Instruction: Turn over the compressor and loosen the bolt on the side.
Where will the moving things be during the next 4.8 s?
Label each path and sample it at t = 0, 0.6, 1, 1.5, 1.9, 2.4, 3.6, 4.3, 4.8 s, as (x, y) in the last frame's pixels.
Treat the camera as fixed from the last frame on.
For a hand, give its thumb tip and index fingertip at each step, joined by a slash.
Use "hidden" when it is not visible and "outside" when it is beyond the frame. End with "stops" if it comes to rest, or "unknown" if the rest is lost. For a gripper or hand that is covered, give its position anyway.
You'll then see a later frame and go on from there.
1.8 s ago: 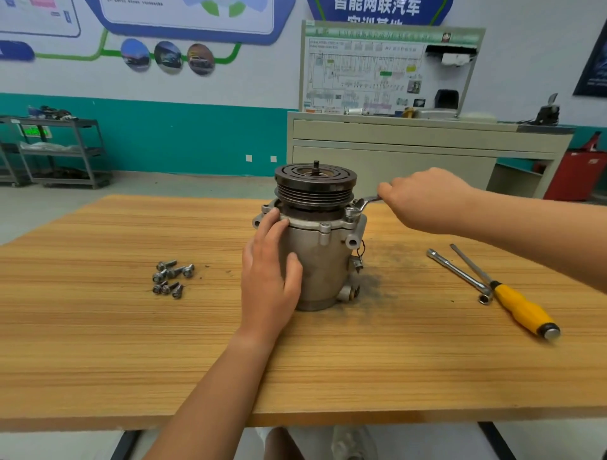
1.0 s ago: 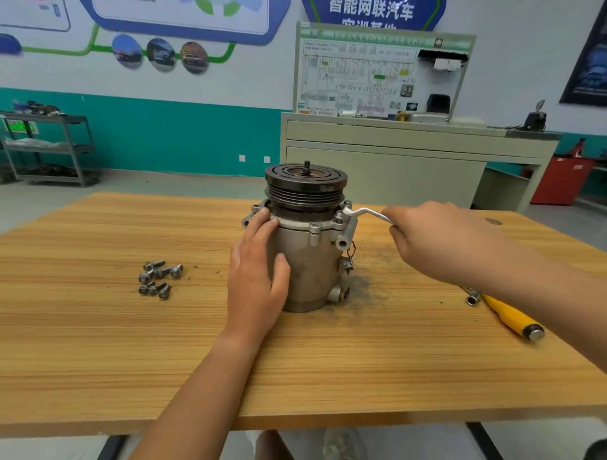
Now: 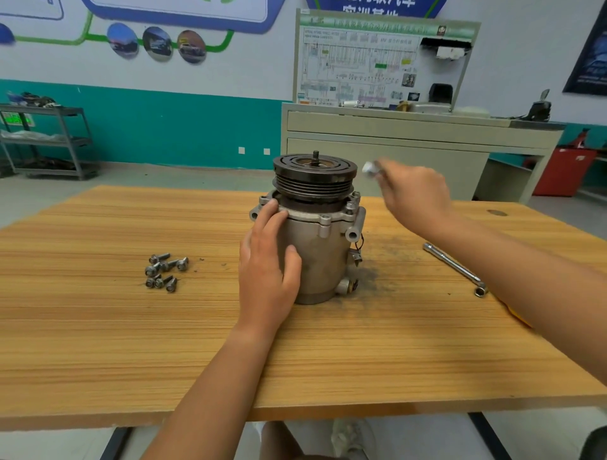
silver offset ring wrench: (374, 170) (374, 200) (377, 199) (373, 201) (371, 192) (415, 160) (370, 199) (364, 185) (383, 203)
right hand: (380, 171)/(374, 162) (409, 202)/(391, 201) (393, 207)/(392, 203) (396, 208)/(390, 201) (397, 187)/(391, 189) (408, 175)/(399, 169) (392, 208)/(389, 205) (380, 180)/(371, 175) (401, 206)/(388, 204)

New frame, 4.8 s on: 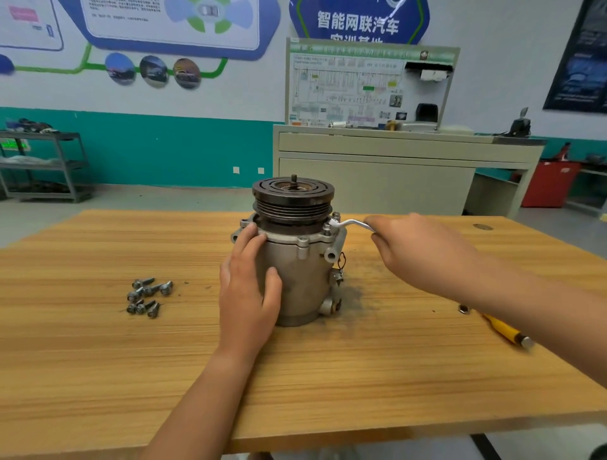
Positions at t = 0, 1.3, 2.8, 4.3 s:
silver offset ring wrench: (360, 224) (346, 220) (351, 222) (342, 218)
right hand: (377, 227)/(366, 225) (365, 227)/(361, 226) (378, 226)/(372, 225) (378, 223)/(361, 223)

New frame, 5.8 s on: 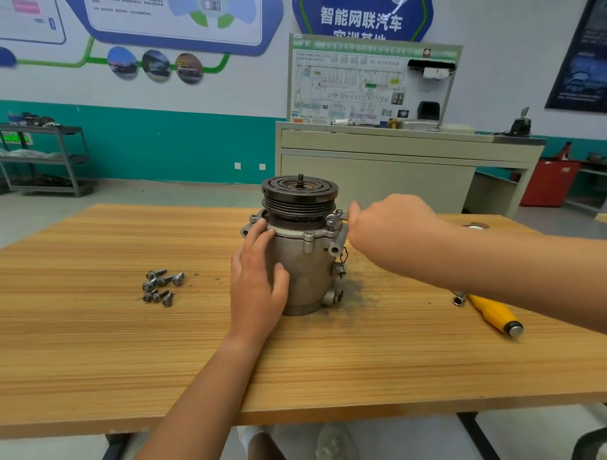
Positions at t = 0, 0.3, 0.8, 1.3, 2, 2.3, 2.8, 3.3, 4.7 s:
silver offset ring wrench: (343, 215) (349, 214) (340, 209) (366, 217) (350, 211) (345, 198) (362, 222) (346, 213) (344, 209)
left hand: (278, 263)/(272, 226) (279, 264)/(271, 226) (279, 262)/(271, 226) (279, 263)/(270, 226) (278, 265)/(271, 226) (271, 275)/(270, 227) (259, 277)/(267, 228) (263, 275)/(271, 226) (289, 252)/(268, 215)
right hand: (375, 218)/(352, 207) (372, 213)/(363, 208) (372, 204)/(354, 199) (388, 228)/(379, 223) (376, 205)/(354, 198) (365, 193)/(349, 184) (382, 224)/(358, 215) (382, 211)/(356, 205) (373, 209)/(356, 201)

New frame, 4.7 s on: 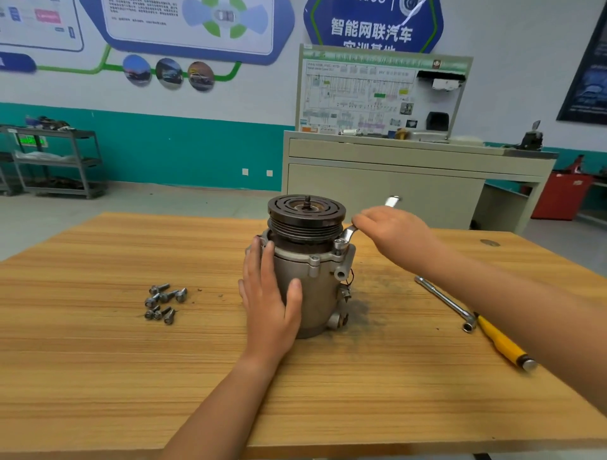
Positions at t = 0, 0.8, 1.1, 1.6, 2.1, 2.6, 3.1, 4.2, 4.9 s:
silver offset ring wrench: (351, 230) (352, 241) (364, 241) (345, 234) (364, 245) (361, 241) (359, 244) (358, 240) (408, 219)
left hand: (294, 276)/(273, 238) (297, 280)/(270, 241) (290, 279)/(269, 241) (283, 281)/(268, 242) (280, 280)/(268, 242) (283, 278)/(265, 244) (284, 279)/(266, 244) (285, 279)/(267, 243) (284, 266)/(275, 233)
right hand: (380, 232)/(363, 222) (387, 250)/(369, 245) (380, 248)/(360, 224) (352, 223)/(345, 218) (378, 252)/(379, 254) (391, 249)/(377, 230) (385, 249)/(363, 219) (382, 241)/(375, 234) (401, 217)/(394, 228)

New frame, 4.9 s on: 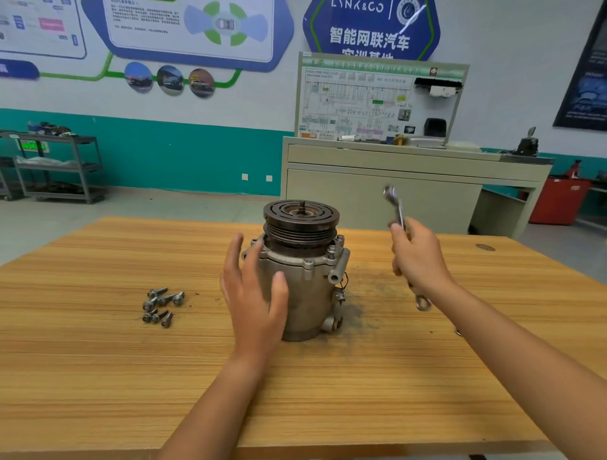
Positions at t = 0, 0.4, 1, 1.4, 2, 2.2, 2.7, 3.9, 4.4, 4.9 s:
silver offset ring wrench: (401, 224) (359, 252) (360, 254) (363, 259) (351, 246) (353, 240) (401, 178) (343, 236) (379, 239) (350, 242)
left hand: (279, 270)/(270, 237) (335, 253)/(343, 246) (341, 251)/(331, 247) (273, 266)/(257, 230) (278, 284)/(258, 244) (274, 285)/(257, 248) (275, 286)/(256, 246) (271, 286)/(255, 255) (267, 283)/(251, 253) (270, 288)/(253, 257)
right hand: (394, 222)/(387, 232) (346, 249)/(343, 259) (344, 250)/(339, 255) (365, 262)/(352, 254) (366, 253)/(343, 224) (382, 235)/(353, 224) (393, 196)/(390, 182) (364, 234)/(351, 225) (386, 250)/(385, 249) (372, 246)/(375, 247)

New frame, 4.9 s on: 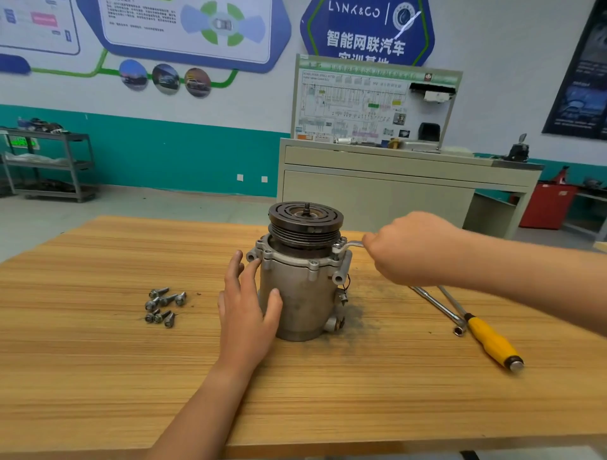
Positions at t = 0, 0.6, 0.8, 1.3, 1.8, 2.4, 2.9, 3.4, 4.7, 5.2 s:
silver offset ring wrench: (355, 244) (353, 220) (390, 213) (348, 247) (348, 237) (363, 245) (348, 249) (353, 248) (365, 251) (364, 245)
left hand: (274, 288)/(257, 258) (267, 282)/(250, 254) (264, 281)/(249, 255) (261, 281)/(248, 255) (257, 280)/(245, 256) (252, 279)/(239, 261) (250, 281)/(239, 262) (251, 279)/(240, 262) (265, 286)/(252, 260) (272, 286)/(259, 259)
right hand: (377, 247)/(378, 249) (366, 219)/(358, 213) (397, 228)/(394, 224) (378, 258)/(345, 231) (367, 229)/(353, 225) (392, 260)/(376, 258) (382, 265)/(363, 263) (385, 261)/(371, 262) (393, 262)/(376, 255) (378, 250)/(382, 246)

